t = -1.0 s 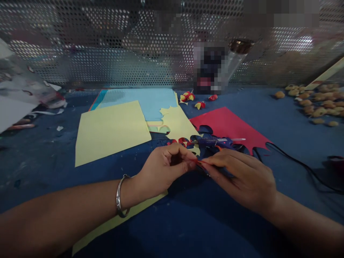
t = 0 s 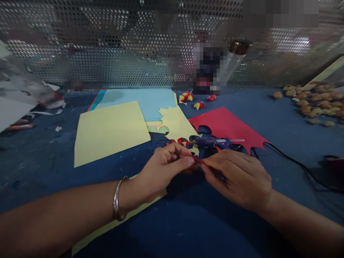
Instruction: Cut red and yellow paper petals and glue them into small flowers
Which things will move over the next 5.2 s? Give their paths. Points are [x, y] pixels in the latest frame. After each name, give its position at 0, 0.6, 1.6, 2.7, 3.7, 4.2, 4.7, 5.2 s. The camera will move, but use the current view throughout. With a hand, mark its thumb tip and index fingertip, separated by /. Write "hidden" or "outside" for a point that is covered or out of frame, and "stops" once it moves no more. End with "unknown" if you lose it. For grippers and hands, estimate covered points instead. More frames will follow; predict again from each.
red and yellow paper flower: [197, 162] [192, 158] stops
left hand: [198, 158]/[190, 157] [197, 156]/[188, 150] [200, 162]/[189, 147] [197, 162]/[187, 149] [198, 159]/[186, 146] [199, 160]/[185, 143] stops
right hand: [204, 164]/[203, 169] [197, 168]/[197, 165] [198, 166]/[199, 167] [197, 167]/[197, 167] [197, 165]/[197, 165] stops

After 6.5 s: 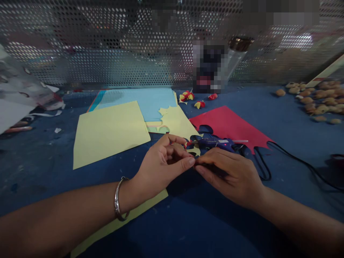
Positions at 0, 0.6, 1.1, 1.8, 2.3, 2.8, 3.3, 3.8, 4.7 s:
left hand: [200, 162]/[185, 146] [199, 159]/[186, 144] [201, 169]/[186, 144] [200, 164]/[185, 144] [201, 164]/[185, 143] [200, 165]/[184, 143] [199, 160]/[185, 143] [196, 165]/[192, 161] [195, 166]/[192, 159]

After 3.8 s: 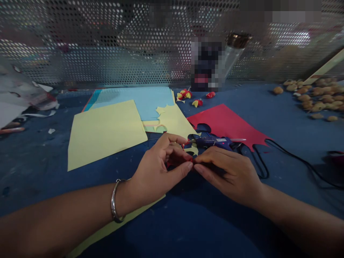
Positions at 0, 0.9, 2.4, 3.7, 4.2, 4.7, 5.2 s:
left hand: [193, 165]/[189, 161] [192, 166]/[189, 159] [192, 171]/[191, 142] [188, 168]/[191, 169] [191, 164]/[190, 155] stops
right hand: [197, 165]/[195, 167] [199, 164]/[195, 168] [199, 166]/[201, 176] [200, 164]/[204, 176] stops

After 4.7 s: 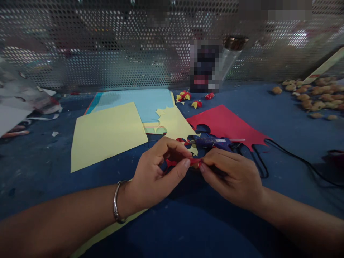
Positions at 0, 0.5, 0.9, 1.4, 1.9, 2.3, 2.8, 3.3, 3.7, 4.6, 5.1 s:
red and yellow paper flower: [195, 163] [194, 165] [194, 167] [195, 166] [191, 165] [193, 164] [198, 160] [184, 151] [179, 149] [179, 151] [180, 153]
blue hot glue gun: [214, 143] [214, 143] [214, 143] [214, 143] [214, 143] [214, 143] [214, 143] [214, 143] [215, 145] [222, 137] [220, 138]
left hand: [191, 162]/[187, 155] [188, 162]/[188, 156] [188, 165]/[187, 155] [189, 169]/[193, 155] [198, 174]/[191, 148] [191, 177]/[195, 153] [188, 173]/[200, 178] [178, 156]/[183, 153] [175, 152]/[179, 148] [173, 156]/[185, 142] [175, 159]/[186, 143]
right hand: [202, 162]/[205, 174] [201, 164]/[203, 175] [200, 165]/[203, 176] [201, 165]/[204, 176] [201, 169]/[204, 180] [202, 167]/[208, 181] [200, 162]/[207, 176] [217, 145]/[231, 148] [213, 152]/[227, 143] [221, 150]/[238, 139] [222, 152]/[236, 141]

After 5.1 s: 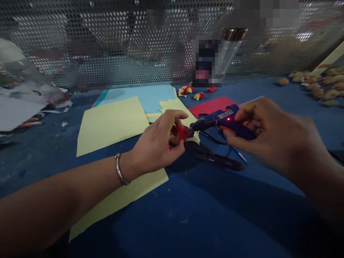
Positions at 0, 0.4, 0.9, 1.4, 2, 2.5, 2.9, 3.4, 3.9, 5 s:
blue hot glue gun: [223, 119] [222, 119] [223, 119] [222, 119] [223, 117] [222, 118] [221, 119] [246, 92] [254, 94] [235, 114]
left hand: [177, 141]/[187, 120] [177, 142]/[188, 120] [178, 142]/[187, 119] [178, 142]/[187, 119] [180, 140]/[184, 118] [179, 136]/[177, 112] [180, 138]/[181, 114] [179, 135]/[176, 110] [179, 134]/[175, 108] [177, 138]/[183, 112]
right hand: [225, 132]/[240, 121] [226, 132]/[240, 123] [227, 132]/[239, 126] [229, 132]/[241, 128] [227, 129]/[245, 128] unknown

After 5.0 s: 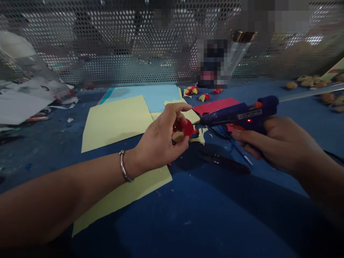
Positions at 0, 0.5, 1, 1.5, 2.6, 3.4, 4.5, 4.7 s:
red and yellow paper flower: [187, 128] [187, 129] [187, 129] [187, 129] [188, 129] [192, 119] [203, 143] [204, 144]
blue hot glue gun: [244, 116] [242, 118] [242, 118] [241, 118] [241, 117] [227, 120] [221, 129] [221, 129]
left hand: [183, 138]/[191, 111] [184, 138]/[192, 112] [184, 138]/[191, 113] [185, 138]/[193, 113] [185, 138]/[191, 111] [185, 132]/[184, 107] [194, 148]/[208, 131] [195, 150]/[210, 130]
right hand: [229, 131]/[252, 153] [227, 133]/[256, 155] [229, 133]/[257, 154] [229, 135]/[256, 153] [231, 133]/[254, 150] [224, 130]/[236, 141] [203, 155]/[206, 150] [202, 153]/[205, 154]

